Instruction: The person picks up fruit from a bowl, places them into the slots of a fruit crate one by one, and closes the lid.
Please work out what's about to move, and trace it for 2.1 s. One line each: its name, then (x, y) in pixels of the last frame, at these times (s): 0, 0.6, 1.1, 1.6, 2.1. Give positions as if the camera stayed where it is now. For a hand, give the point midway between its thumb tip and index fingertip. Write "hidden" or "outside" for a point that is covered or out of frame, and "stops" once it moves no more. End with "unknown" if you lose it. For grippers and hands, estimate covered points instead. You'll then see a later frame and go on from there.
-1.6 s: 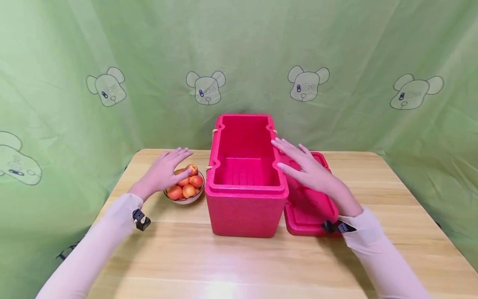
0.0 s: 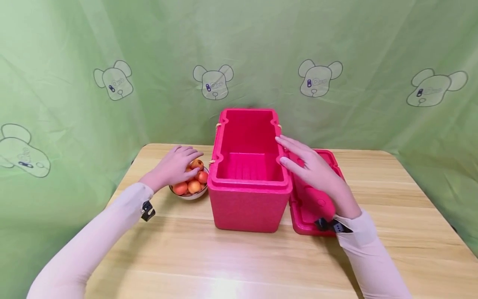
small orange-red fruit: (197, 165) (198, 164) (198, 166) (196, 161) (193, 155)

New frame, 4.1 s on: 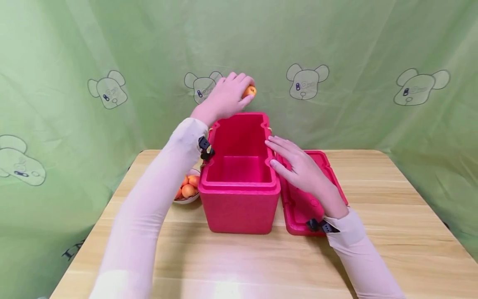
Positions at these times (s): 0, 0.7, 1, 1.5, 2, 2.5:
small orange-red fruit: (249, 92) (257, 119) (257, 119) (249, 155) stops
left hand: (265, 93) (270, 118) (271, 119) (273, 119) (275, 109) (255, 90)

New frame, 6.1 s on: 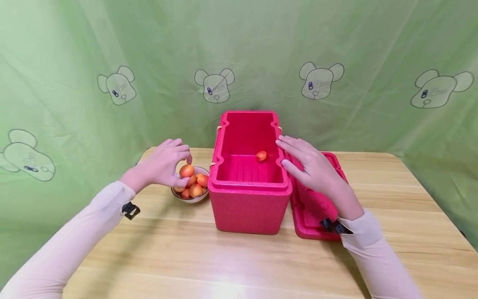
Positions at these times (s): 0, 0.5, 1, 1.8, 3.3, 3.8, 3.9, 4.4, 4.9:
small orange-red fruit: (187, 172) (200, 151) (221, 126) (266, 112) (270, 130) (253, 167) stops
left hand: (201, 171) (213, 150) (233, 125) (275, 114) (276, 123) (277, 121) (276, 119) (269, 111) (238, 114)

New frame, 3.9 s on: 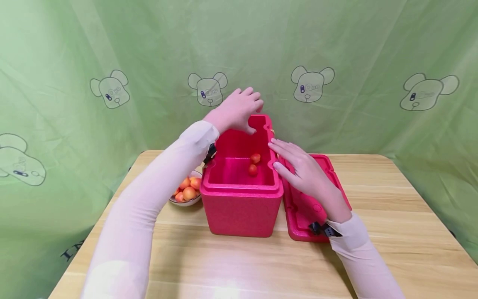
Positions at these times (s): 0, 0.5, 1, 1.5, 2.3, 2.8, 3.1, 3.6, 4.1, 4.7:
small orange-red fruit: (196, 184) (196, 184) (196, 184) (196, 184) (196, 184) (194, 183) (194, 183) (192, 176) (190, 162) (189, 145)
left hand: (268, 122) (260, 114) (230, 117) (207, 147) (208, 180) (210, 184) (210, 183) (207, 175) (203, 162) (202, 146)

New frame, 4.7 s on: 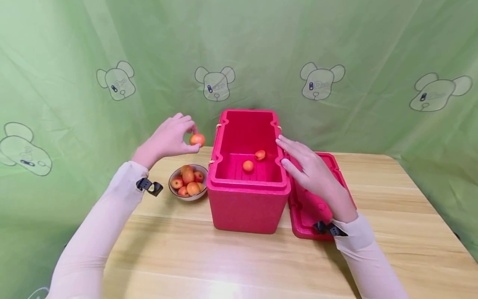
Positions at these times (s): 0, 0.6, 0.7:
small orange-red fruit: (197, 140) (210, 121) (213, 116)
left hand: (209, 142) (221, 122) (225, 117)

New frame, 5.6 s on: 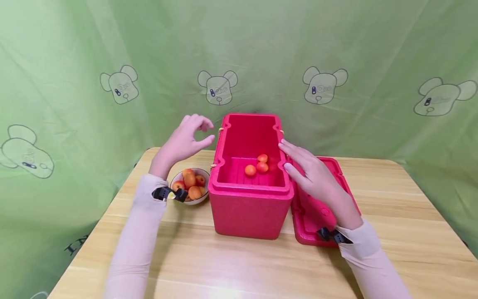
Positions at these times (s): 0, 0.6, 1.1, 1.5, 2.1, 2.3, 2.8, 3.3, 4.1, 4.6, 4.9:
small orange-red fruit: (190, 179) (190, 179) (190, 179) (190, 179) (190, 178) (190, 176) (189, 170) (188, 158) (205, 126) (229, 113) (240, 109)
left hand: (225, 134) (207, 156) (203, 170) (202, 177) (203, 180) (204, 178) (202, 172) (202, 161) (218, 130) (241, 117) (252, 112)

